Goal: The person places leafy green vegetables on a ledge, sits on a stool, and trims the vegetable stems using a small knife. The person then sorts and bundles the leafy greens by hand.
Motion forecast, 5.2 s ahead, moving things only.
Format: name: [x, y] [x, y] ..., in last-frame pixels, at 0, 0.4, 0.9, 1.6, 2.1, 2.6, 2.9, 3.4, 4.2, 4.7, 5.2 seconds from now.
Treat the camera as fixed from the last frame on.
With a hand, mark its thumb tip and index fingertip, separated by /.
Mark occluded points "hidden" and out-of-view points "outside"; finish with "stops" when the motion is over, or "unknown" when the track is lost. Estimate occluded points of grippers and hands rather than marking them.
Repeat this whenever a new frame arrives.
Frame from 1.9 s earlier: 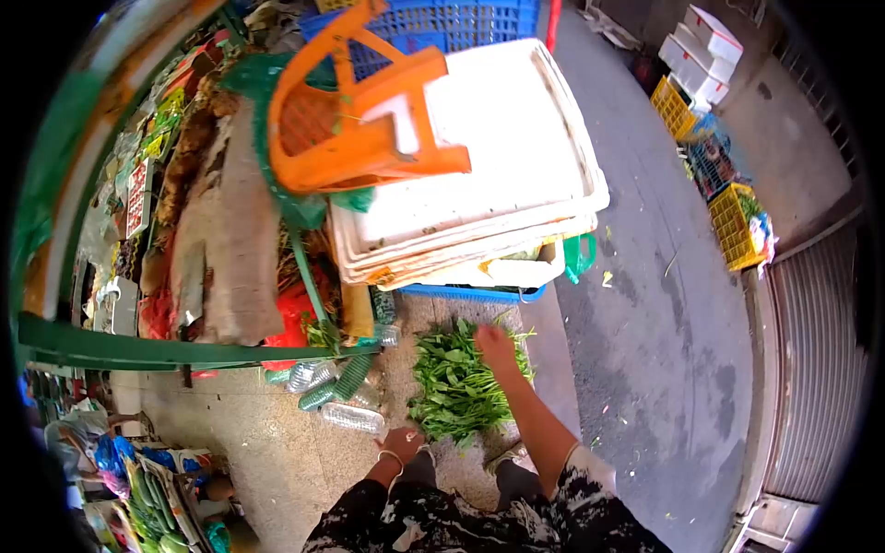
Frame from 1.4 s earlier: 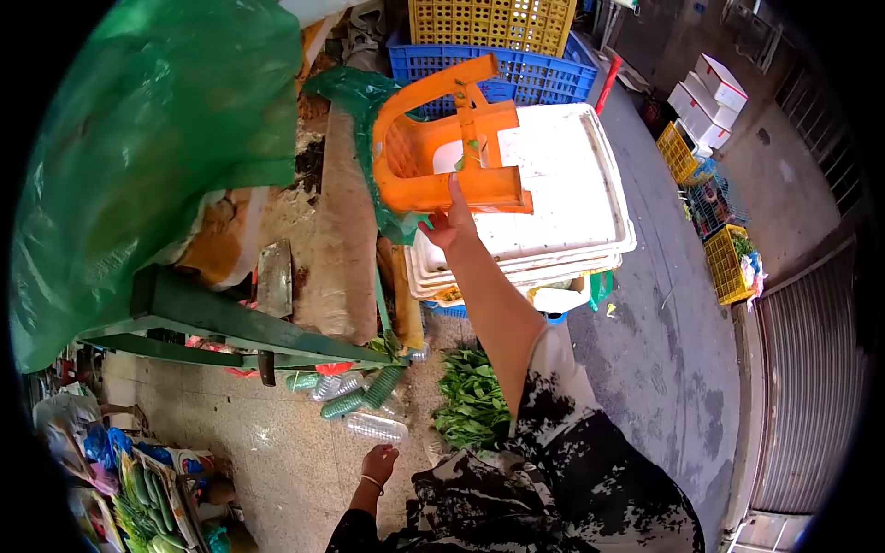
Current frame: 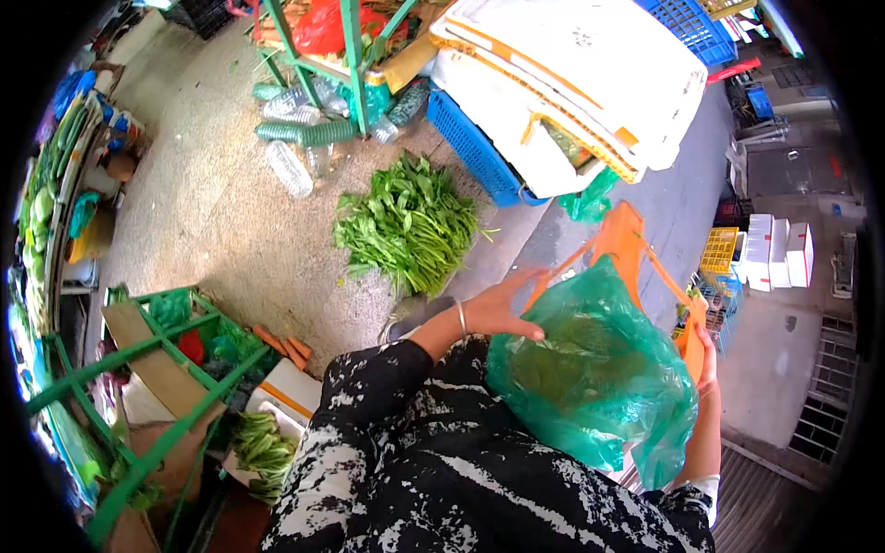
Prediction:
orange plastic stool with green plastic cover: [608, 332] [587, 330] [541, 299] [537, 263] [582, 320] [482, 372] [471, 368] [467, 339] stops
left hand: [539, 332]/[542, 271] [546, 372]/[544, 335] [511, 317]/[495, 299] [426, 325]/[419, 311] [411, 415]/[401, 419] [408, 387]/[399, 382] [408, 382]/[398, 381] [420, 392]/[409, 392] [410, 408]/[409, 403] [402, 426]/[398, 422] [442, 369]/[433, 364]
right hand: [703, 325]/[685, 330] [679, 345]/[646, 347] [633, 319]/[623, 299] [587, 232]/[573, 230] [568, 309]/[578, 292] [481, 361]/[475, 351] [475, 358]/[467, 354] [490, 302]/[486, 294] [506, 304]/[503, 300] [539, 275]/[538, 270] [571, 192]/[572, 190]

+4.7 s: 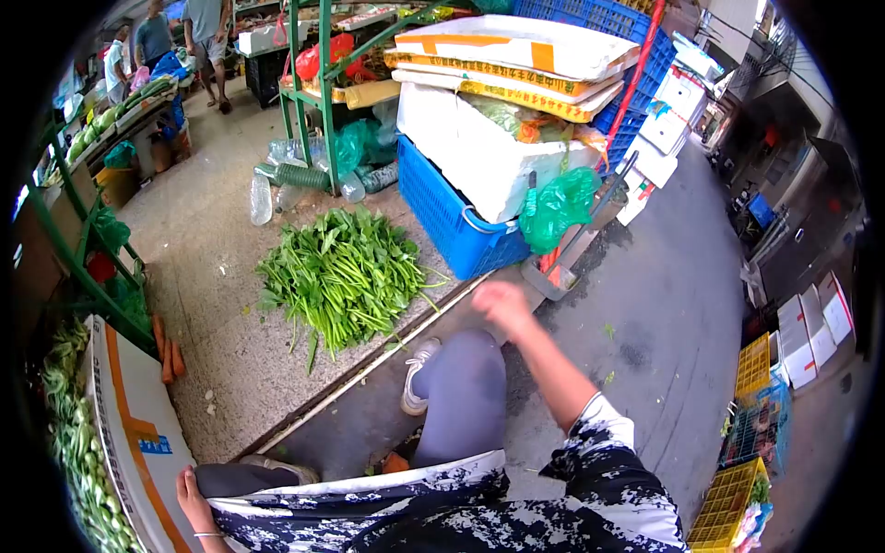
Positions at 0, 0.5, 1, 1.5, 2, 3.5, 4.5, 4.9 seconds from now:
small green-handled knife: hidden [534, 208] [335, 363] [303, 366] stops
bunch of leafy green stems: hidden hidden hidden hidden [309, 290] [251, 357] [212, 378] [219, 377]
left hand: [185, 472]/[190, 470] [254, 384]/[247, 371] [246, 401]/[237, 391] [261, 410]/[251, 398] [284, 403]/[278, 389] [266, 376]/[266, 372] [229, 379]/[231, 380] [237, 378]/[241, 376]
right hand: [478, 299]/[478, 292] [527, 195]/[531, 200] [332, 366]/[336, 368] [310, 365]/[313, 363] [314, 295]/[316, 297] [257, 355]/[256, 347] [293, 332]/[300, 334] [277, 338]/[280, 341]

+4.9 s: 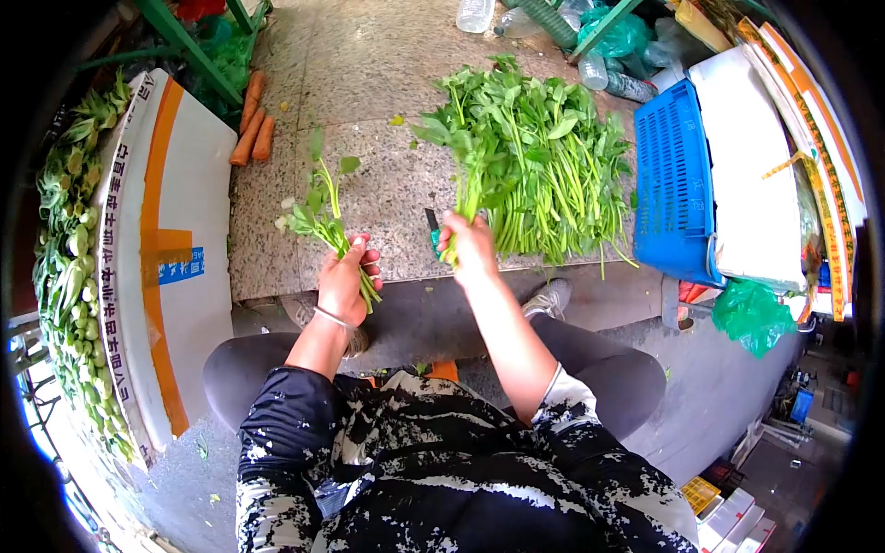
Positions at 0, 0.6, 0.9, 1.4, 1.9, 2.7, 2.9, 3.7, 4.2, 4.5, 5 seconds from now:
bunch of leafy green stems: [329, 225] [352, 214] [366, 211] [375, 224] [382, 219] [311, 220] [319, 222] [337, 226] [354, 234] [370, 227] [400, 235]
left hand: [360, 241]/[366, 239] [381, 248]/[387, 241] [401, 264]/[395, 250] [405, 264]/[404, 251] [407, 271]/[403, 258] [351, 236]/[354, 240] [359, 239]/[360, 243] [372, 244]/[375, 244] [391, 249]/[394, 246] [407, 250]/[406, 249] [437, 265]/[435, 265]
right hand: [448, 213]/[450, 217] [383, 292]/[391, 254] [422, 240]/[427, 233] [443, 229]/[440, 234] [414, 248]/[413, 243] [454, 208]/[459, 209] [392, 251]/[389, 248] [445, 228]/[447, 226] [541, 224]/[548, 229] [495, 251]/[487, 250] [443, 292]/[439, 289]

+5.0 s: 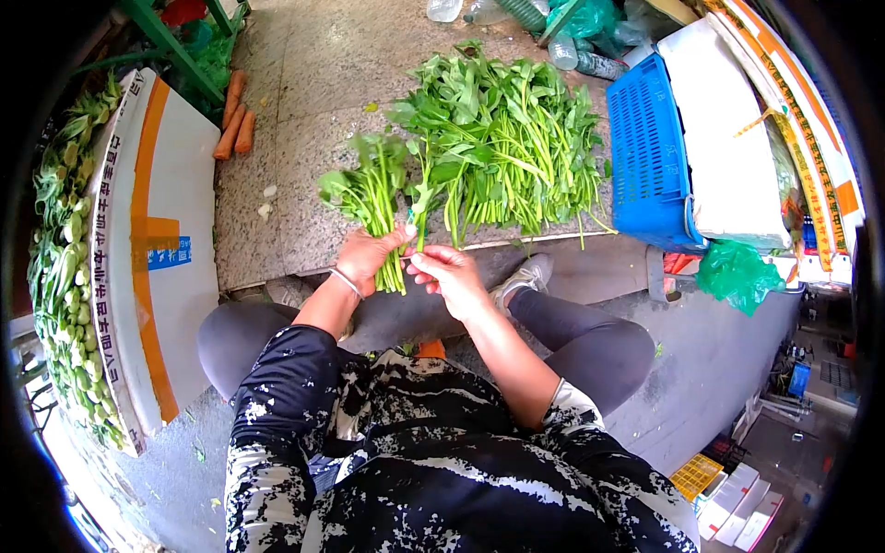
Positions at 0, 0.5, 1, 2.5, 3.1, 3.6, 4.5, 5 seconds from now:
bunch of leafy green stems: [373, 203] [379, 212] [381, 208] [344, 178] [425, 207] [441, 210] [436, 224] [373, 223]
left hand: [410, 228]/[409, 230] [408, 245]/[410, 233] [397, 247]/[402, 238] [374, 203]/[375, 197] [465, 230]/[466, 231] [472, 217]/[482, 225] [469, 257]/[470, 258] [410, 252]/[421, 239]
right hand: [418, 256]/[414, 254] [451, 208]/[463, 212] [417, 232]/[406, 239] [542, 121]/[546, 126] [501, 188]/[497, 192] [501, 208]/[494, 218] [453, 182]/[463, 190] [427, 252]/[426, 261]

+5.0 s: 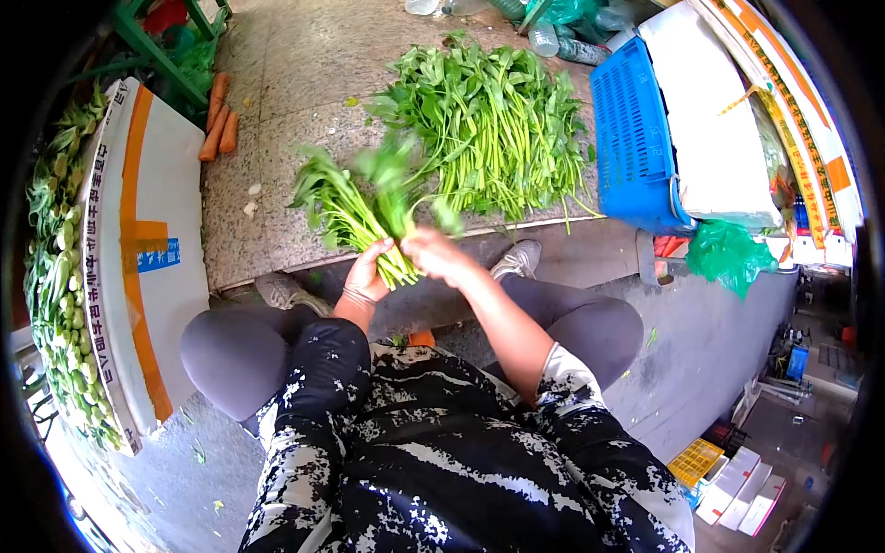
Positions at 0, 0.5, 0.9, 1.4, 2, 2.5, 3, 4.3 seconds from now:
bunch of leafy green stems: [353, 214] [366, 207] [303, 158] [347, 171] [395, 154] [367, 158] [371, 174] [404, 213]
left hand: [390, 241]/[401, 229] [405, 246]/[411, 234] [353, 207]/[357, 196] [378, 200]/[381, 196] [424, 181]/[427, 178] [381, 185]/[385, 179] [396, 199]/[401, 196] [439, 249]/[443, 249]
right hand: [406, 240]/[406, 249] [459, 246]/[431, 244] [410, 170]/[411, 175] [387, 218]/[388, 219] [459, 185]/[460, 187] [512, 132]/[517, 143] [555, 168]/[545, 167] [507, 175]/[514, 173]

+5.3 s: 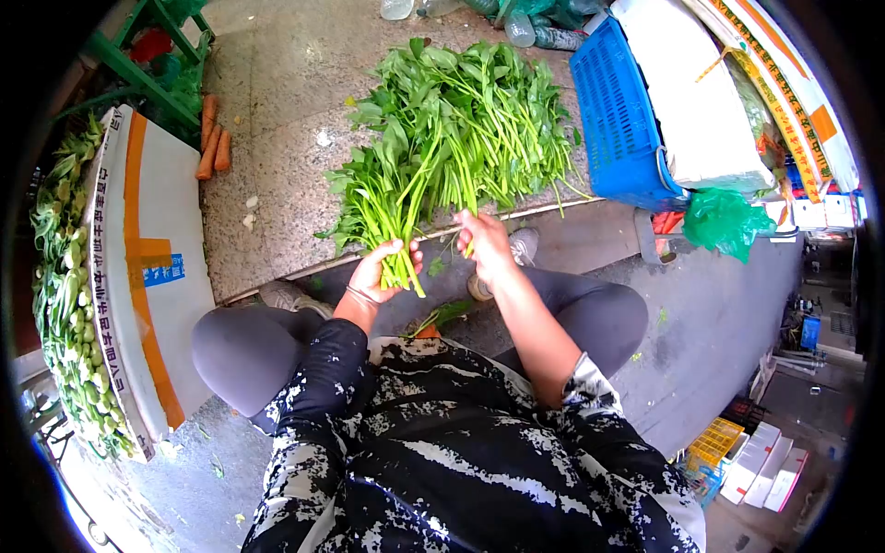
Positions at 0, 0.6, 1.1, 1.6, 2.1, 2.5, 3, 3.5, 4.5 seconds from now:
bunch of leafy green stems: [380, 214] [387, 221] [398, 218] [398, 207] [354, 199] [347, 202] [332, 193] [335, 197] [347, 210]
left hand: [398, 241]/[410, 240] [421, 250]/[436, 240] [424, 251]/[436, 244] [389, 255]/[412, 246] [376, 235]/[389, 223] [364, 245]/[379, 231] [350, 232]/[363, 215] [353, 232]/[364, 216] [353, 238]/[376, 209]
right hand: [461, 214]/[454, 219] [424, 189]/[443, 187] [434, 265]/[444, 267] [479, 133]/[481, 127] [397, 199]/[398, 200] [438, 159]/[466, 146] [467, 142]/[472, 143] [458, 162]/[455, 160] [476, 227]/[452, 213]

